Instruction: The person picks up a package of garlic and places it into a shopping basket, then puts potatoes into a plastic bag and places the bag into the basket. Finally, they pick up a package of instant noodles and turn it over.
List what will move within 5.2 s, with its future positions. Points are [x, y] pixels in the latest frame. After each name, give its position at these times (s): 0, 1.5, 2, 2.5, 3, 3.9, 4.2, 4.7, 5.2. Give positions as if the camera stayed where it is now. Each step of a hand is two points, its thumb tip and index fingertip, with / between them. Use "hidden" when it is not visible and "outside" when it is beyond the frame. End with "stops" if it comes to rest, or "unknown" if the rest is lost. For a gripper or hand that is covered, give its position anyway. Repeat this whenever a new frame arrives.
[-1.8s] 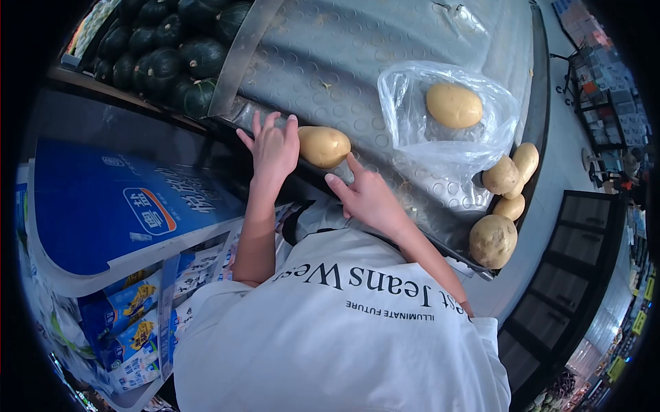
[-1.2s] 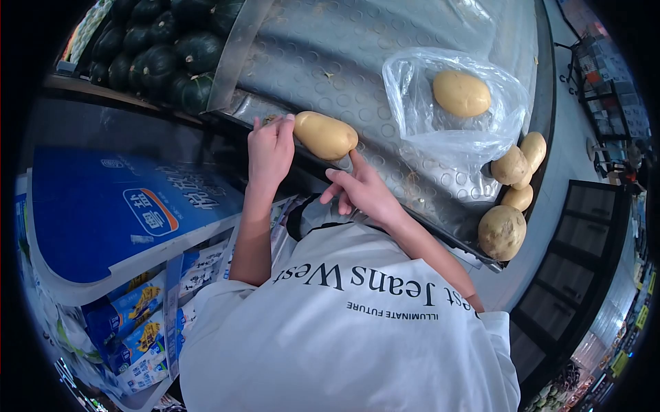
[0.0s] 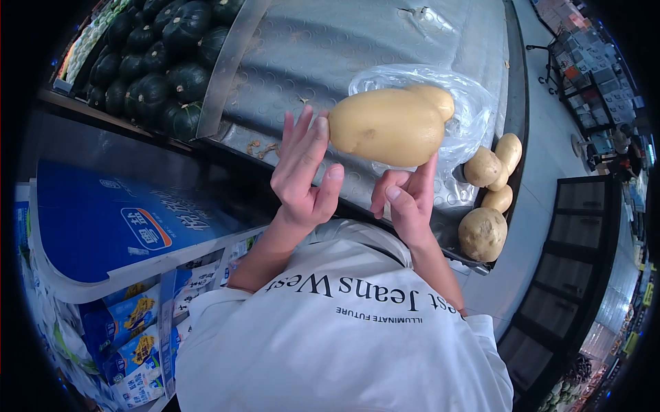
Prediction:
large oblong yellow potato: [388, 127] [448, 142] [434, 158] [420, 183] [436, 164] [459, 175] [414, 177] [440, 344] hidden
clear plastic produce bag: [454, 108] [454, 108] [454, 108] [454, 108] [452, 136] [469, 148] [428, 162] [457, 346] [473, 384]
left hand: [334, 163]/[323, 117] [429, 147]/[416, 136] [417, 165]/[399, 146] [395, 189]/[390, 160] [393, 187]/[390, 169] [448, 181]/[448, 129] [382, 100]/[375, 85] [466, 329]/[467, 305] [450, 382]/[456, 375]
right hand: [386, 187]/[425, 129] [484, 139]/[461, 166] [458, 163]/[453, 197] [447, 176]/[454, 151] [448, 186]/[469, 142] [436, 94]/[419, 101] [380, 228]/[380, 212] [430, 349]/[449, 339] [439, 350]/[437, 346]

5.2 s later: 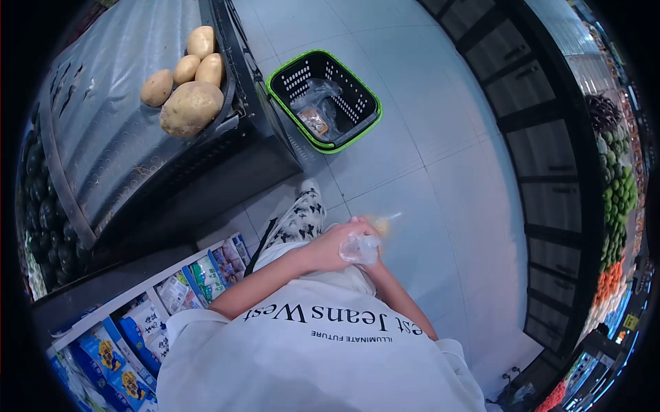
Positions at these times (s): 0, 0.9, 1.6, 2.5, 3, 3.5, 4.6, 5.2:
clear plastic produce bag: [369, 237] [342, 69] [329, 87] [329, 72] stops
black shopping basket with green handle: [324, 101] [324, 101] [312, 75] outside outside outside outside outside
left hand: [366, 257]/[372, 241] [315, 135]/[303, 136] [282, 100]/[280, 107] [308, 53]/[306, 55] [359, 55]/[356, 37] [308, 57]/[306, 54] [311, 35]/[307, 41] [276, 15]/[277, 15]
right hand: [351, 228]/[348, 225] [354, 89]/[351, 101] [348, 114]/[350, 114] [416, 98]/[423, 105] [396, 15]/[403, 18] [413, 76]/[411, 77] [377, 19]/[381, 22] outside

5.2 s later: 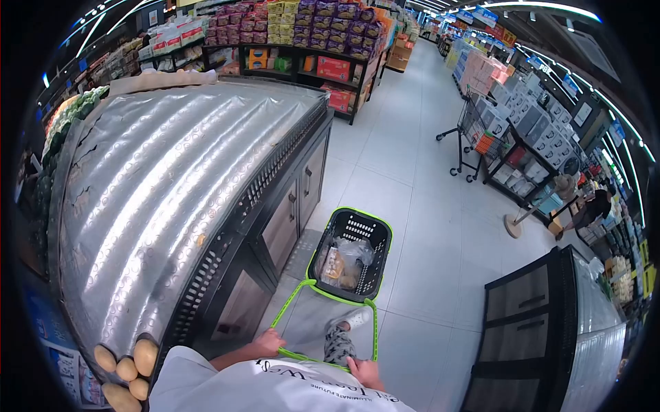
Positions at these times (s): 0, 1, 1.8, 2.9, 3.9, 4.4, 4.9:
black shopping basket with green handle: [351, 255] [393, 149] [392, 111] [367, 93] [328, 80] [313, 81] [292, 76]
left hand: [277, 350]/[279, 348] [402, 200]/[396, 200] [417, 138]/[413, 141] [404, 110]/[400, 114] [356, 101]/[351, 100] [341, 105]/[341, 106] [311, 95]/[310, 96]
right hand: [348, 359]/[352, 366] [436, 190]/[437, 198] [424, 125]/[422, 123] [401, 99]/[398, 98] [365, 89]/[364, 92] [351, 88]/[351, 90] [324, 81]/[325, 84]

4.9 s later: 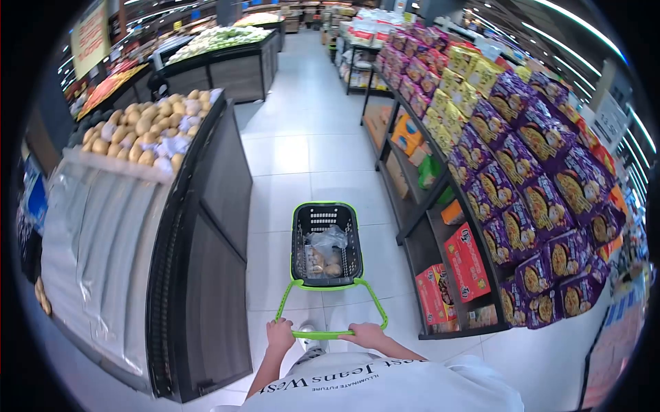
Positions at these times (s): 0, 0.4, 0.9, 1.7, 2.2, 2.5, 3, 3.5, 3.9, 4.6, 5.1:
black shopping basket with green handle: [326, 245] [325, 201] [334, 154] [330, 112] [320, 100] [319, 99] [335, 88] [340, 97] [342, 96] [332, 98] [356, 47]
left hand: [290, 332]/[291, 327] [299, 291]/[297, 289] [306, 231]/[302, 230] [311, 155]/[309, 155] [308, 146]/[307, 147] [303, 141]/[303, 142] [326, 112]/[328, 111] [323, 101]/[324, 100] [327, 95]/[326, 93] [327, 98]/[322, 98] [369, 61]/[368, 60]
right hand: [340, 337]/[353, 334] [347, 289]/[359, 284] [351, 219]/[360, 219] [349, 146]/[353, 144] [345, 136]/[349, 135] [337, 134]/[341, 134] [339, 108]/[341, 106] [370, 129]/[372, 131] [378, 133]/[379, 135] [393, 76]/[393, 76] [413, 48]/[417, 47]

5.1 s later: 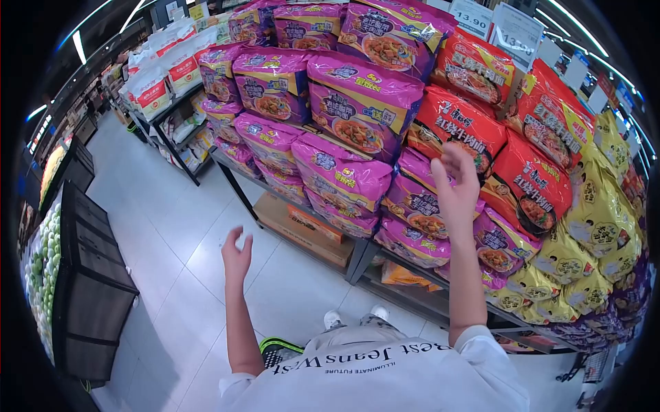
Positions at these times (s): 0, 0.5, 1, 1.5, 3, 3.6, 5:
purple instant noodle multipack: [361, 107] [361, 107] [361, 106] [364, 103] [243, 168] [281, 157] [301, 162]
left hand: [249, 236]/[241, 228] [313, 93]/[313, 102] [316, 73]/[310, 82] [307, 65]/[314, 69] [231, 253]/[235, 207] [305, 244]/[291, 197] [303, 245]/[299, 194]
right hand: [435, 163]/[445, 148] [404, 86]/[412, 83] [417, 76]/[410, 86] [428, 67]/[420, 74] [365, 216]/[347, 133] [365, 192]/[359, 146] [371, 206]/[384, 138]

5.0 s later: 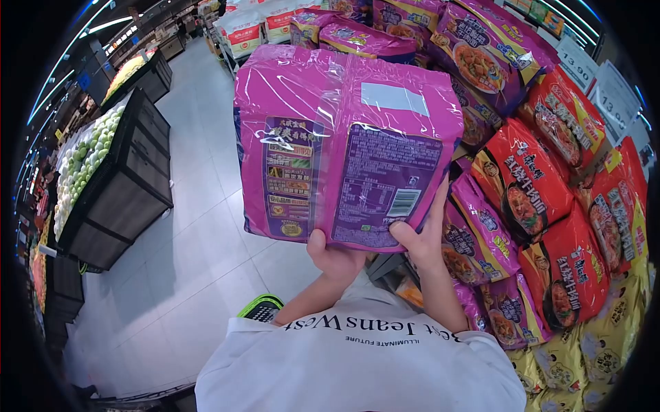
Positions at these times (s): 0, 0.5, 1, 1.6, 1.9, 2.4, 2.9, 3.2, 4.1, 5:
purple instant noodle multipack: [345, 149] [341, 154] [356, 154] [379, 156] [377, 158] [383, 161] stops
right hand: [391, 224]/[440, 157] [385, 231]/[435, 161] [396, 229]/[446, 165] [418, 228]/[458, 169] [419, 227]/[456, 170] [425, 226]/[461, 173] [429, 214]/[456, 174] [438, 206]/[457, 173] [445, 195]/[452, 167] [443, 196]/[452, 168]

